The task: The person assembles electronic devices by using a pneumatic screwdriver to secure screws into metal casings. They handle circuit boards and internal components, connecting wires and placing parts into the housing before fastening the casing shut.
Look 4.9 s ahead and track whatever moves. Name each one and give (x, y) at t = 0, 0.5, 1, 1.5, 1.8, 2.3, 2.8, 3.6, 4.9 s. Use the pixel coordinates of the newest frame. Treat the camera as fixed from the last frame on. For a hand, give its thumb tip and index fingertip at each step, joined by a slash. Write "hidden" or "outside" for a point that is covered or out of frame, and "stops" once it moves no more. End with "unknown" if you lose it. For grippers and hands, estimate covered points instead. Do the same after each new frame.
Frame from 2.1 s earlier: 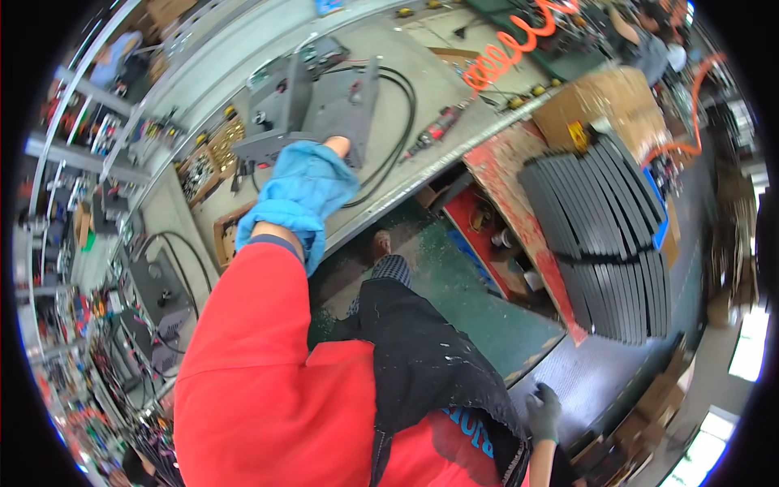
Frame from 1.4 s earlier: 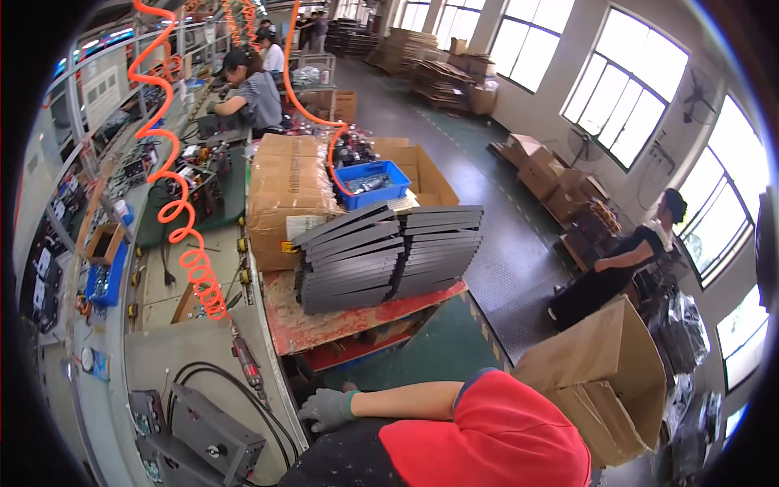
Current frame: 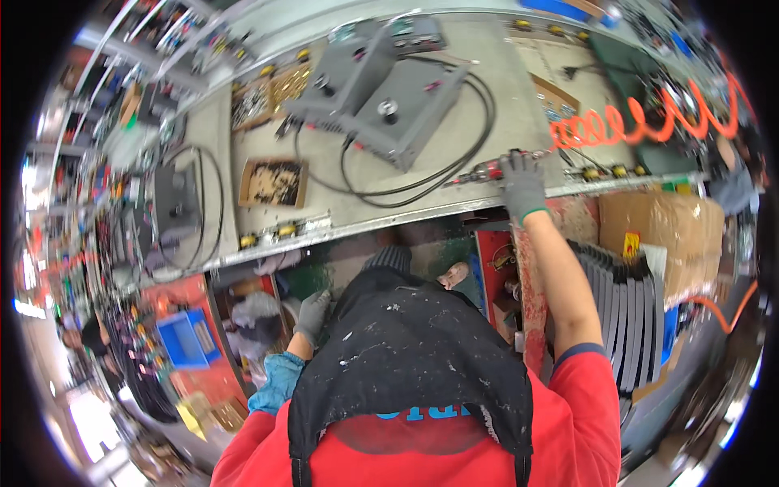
red pneumatic screwdriver: (493, 170) (495, 177) (451, 207) (361, 189) (356, 203) (360, 207) (389, 206) (519, 187) (432, 176)
gray metal casing with power cord: (341, 79) (341, 79) (341, 79) (341, 79) (341, 79) (341, 79) (341, 79) (341, 79) (359, 152)
gray metal casing with power cord: (404, 110) (404, 110) (404, 110) (404, 110) (404, 110) (404, 110) (404, 110) (483, 97) (467, 104)
left hand: (326, 291)/(335, 296) (283, 216)/(284, 217) (301, 194)/(300, 194) (250, 182)/(259, 182) (257, 172)/(273, 173) (276, 173)/(291, 172) (310, 153)/(323, 164) (480, 93)/(467, 83) (386, 143)/(380, 148)
right hand: (503, 181)/(507, 158) (492, 195)/(493, 174) (437, 220)/(446, 198) (332, 206)/(349, 179) (331, 231)/(342, 186) (338, 233)/(350, 190) (363, 230)/(392, 187) (503, 185)/(522, 169) (434, 185)/(448, 162)

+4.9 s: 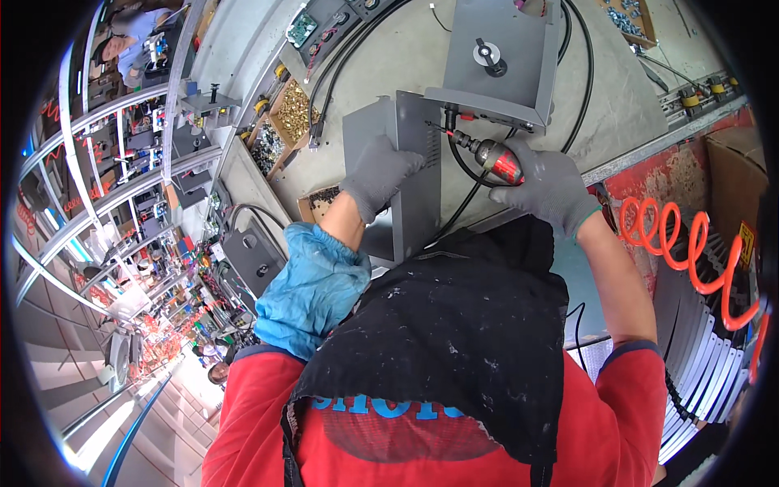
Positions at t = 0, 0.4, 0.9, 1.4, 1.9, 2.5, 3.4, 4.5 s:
red pneumatic screwdriver: (497, 159) (495, 150) (512, 153) (512, 149) (518, 147) (474, 258) (455, 294) (490, 257)
left hand: (419, 160)/(418, 160) (421, 161)/(417, 162) (430, 170)/(419, 175) (438, 171)/(423, 173) (437, 172)/(431, 163) (364, 187)/(385, 175) (381, 236)/(412, 228) (430, 227)/(423, 228)
right hand: (499, 196)/(509, 146) (499, 184)/(506, 132) (522, 180)/(525, 138) (526, 167)/(525, 135) (526, 169)/(527, 126) (471, 278)/(495, 226) (456, 310)/(476, 265) (500, 265)/(500, 235)

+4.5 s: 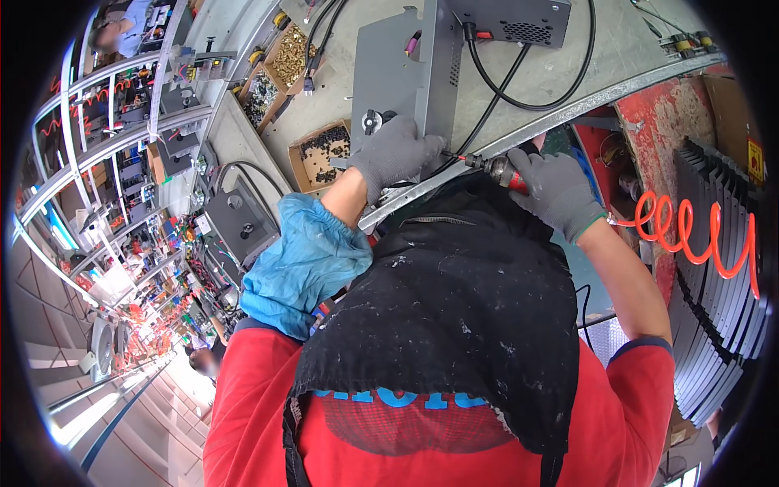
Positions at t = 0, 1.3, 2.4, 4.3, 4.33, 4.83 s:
red pneumatic screwdriver: (509, 175) (650, 107) (660, 115) stops
gray metal casing with power cord: (408, 91) (410, 83) (407, 86) (412, 55) (413, 54) (420, 50)
left hand: (439, 143)/(429, 150) (411, 122)/(404, 124) (376, 62)/(345, 31) (429, 17)/outside stops
right hand: (518, 193)/(516, 156) (637, 117)/(631, 107) (581, 212)/(590, 184) (538, 308)/(540, 305) (532, 310)/(534, 307) (589, 268)/(592, 262)

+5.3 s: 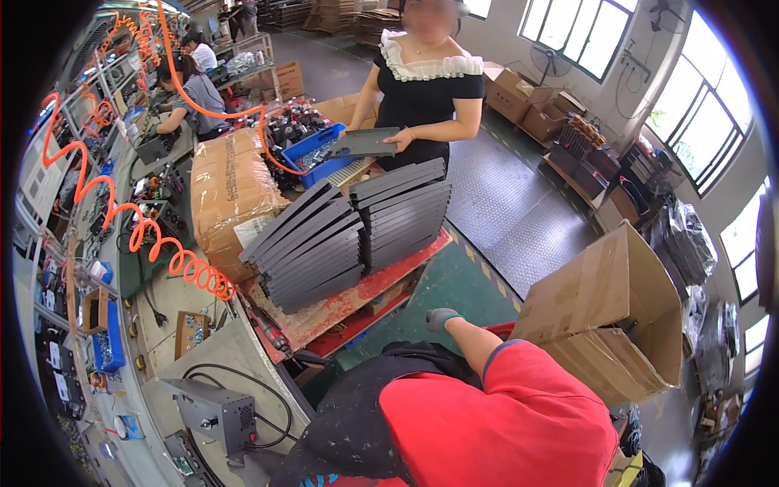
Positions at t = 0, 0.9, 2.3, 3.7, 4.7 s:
gray metal casing with power cord: (262, 469) (267, 469) (279, 472) (269, 471) (275, 471)
left hand: (246, 454)/(223, 450) (250, 455)/(239, 450) (260, 455)/(253, 451) stops
right hand: (430, 328)/(430, 322) (402, 357)/(407, 346) (382, 353)/(385, 346) (401, 351)/(403, 344) (392, 362)/(395, 354)

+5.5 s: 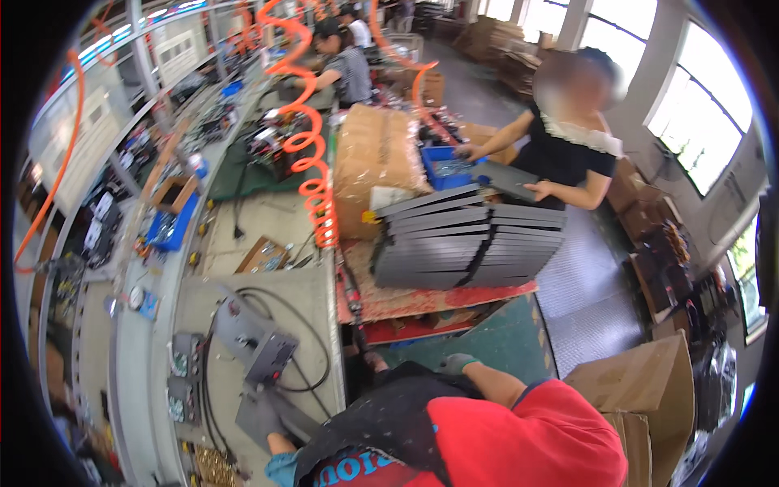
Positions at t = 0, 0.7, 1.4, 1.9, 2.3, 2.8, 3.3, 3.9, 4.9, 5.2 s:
gray metal casing with power cord: (270, 416) (272, 420) (278, 429) (278, 424) (271, 422) (273, 419) (274, 421) (281, 425) (269, 433) (233, 426)
left hand: (257, 388)/(257, 389) (259, 389)/(255, 386) (255, 401)/(244, 407) (254, 386)/(241, 389) (250, 393)/(238, 398) (250, 393)/(240, 396) (267, 390)/(258, 390) (269, 392)/(264, 393) (279, 418)/(260, 423) (230, 411)/(224, 417)
right hand: (436, 372)/(440, 365) (440, 369)/(442, 363) (434, 386)/(435, 383) (498, 385)/(496, 378) (517, 370)/(516, 369) (476, 350)/(476, 347) (428, 367)/(428, 363) (379, 371)/(376, 363) (289, 346)/(274, 338) (269, 361)/(262, 350)

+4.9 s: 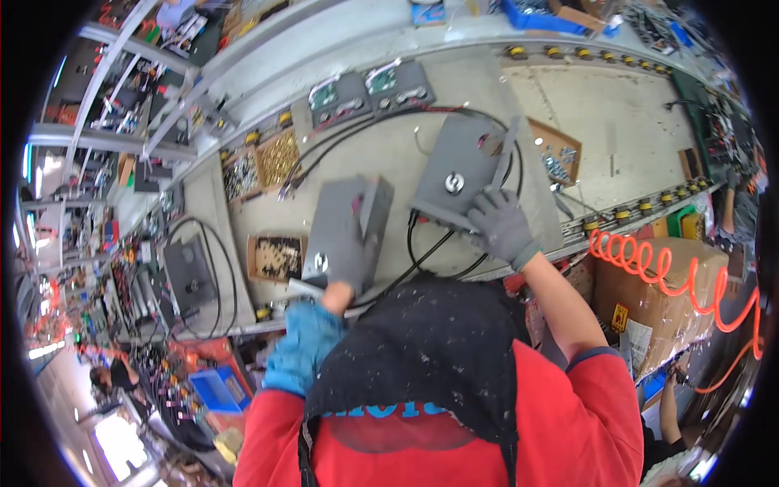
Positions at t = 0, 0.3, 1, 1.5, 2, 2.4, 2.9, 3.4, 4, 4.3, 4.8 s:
gray metal casing with power cord: (347, 231) (336, 180) (337, 173) (333, 187) (357, 222) (332, 203) (327, 213) (326, 222) (324, 222) (326, 213) (326, 213)
gray metal casing with power cord: (466, 173) (457, 163) (447, 167) (471, 169) (501, 165) (453, 174) (457, 177) (407, 166) stops
gray front panel with circuit board: (398, 86) (398, 86) (398, 86) (398, 86) (398, 86) (398, 86) (398, 86) (398, 86) (451, 44) (443, 190) (417, 284)
left hand: (371, 238)/(355, 215) (353, 174)/(344, 164) (332, 182)/(331, 172) (336, 179)/(325, 165) (357, 269)/(363, 265) (319, 237)/(324, 221) (326, 227)/(301, 209) (317, 241)/(290, 225) (317, 243)/(291, 228) (319, 206)/(300, 172) (400, 265)/(415, 237)
right hand: (465, 236)/(471, 216) (439, 218)/(450, 205) (494, 180)/(484, 163) (506, 188)/(503, 174) (475, 193)/(475, 181) (414, 199)/(413, 178) (463, 198)/(480, 171) (445, 132)/(454, 132) (481, 70)/(479, 72) (477, 133)/(465, 126) (446, 237)/(436, 230)

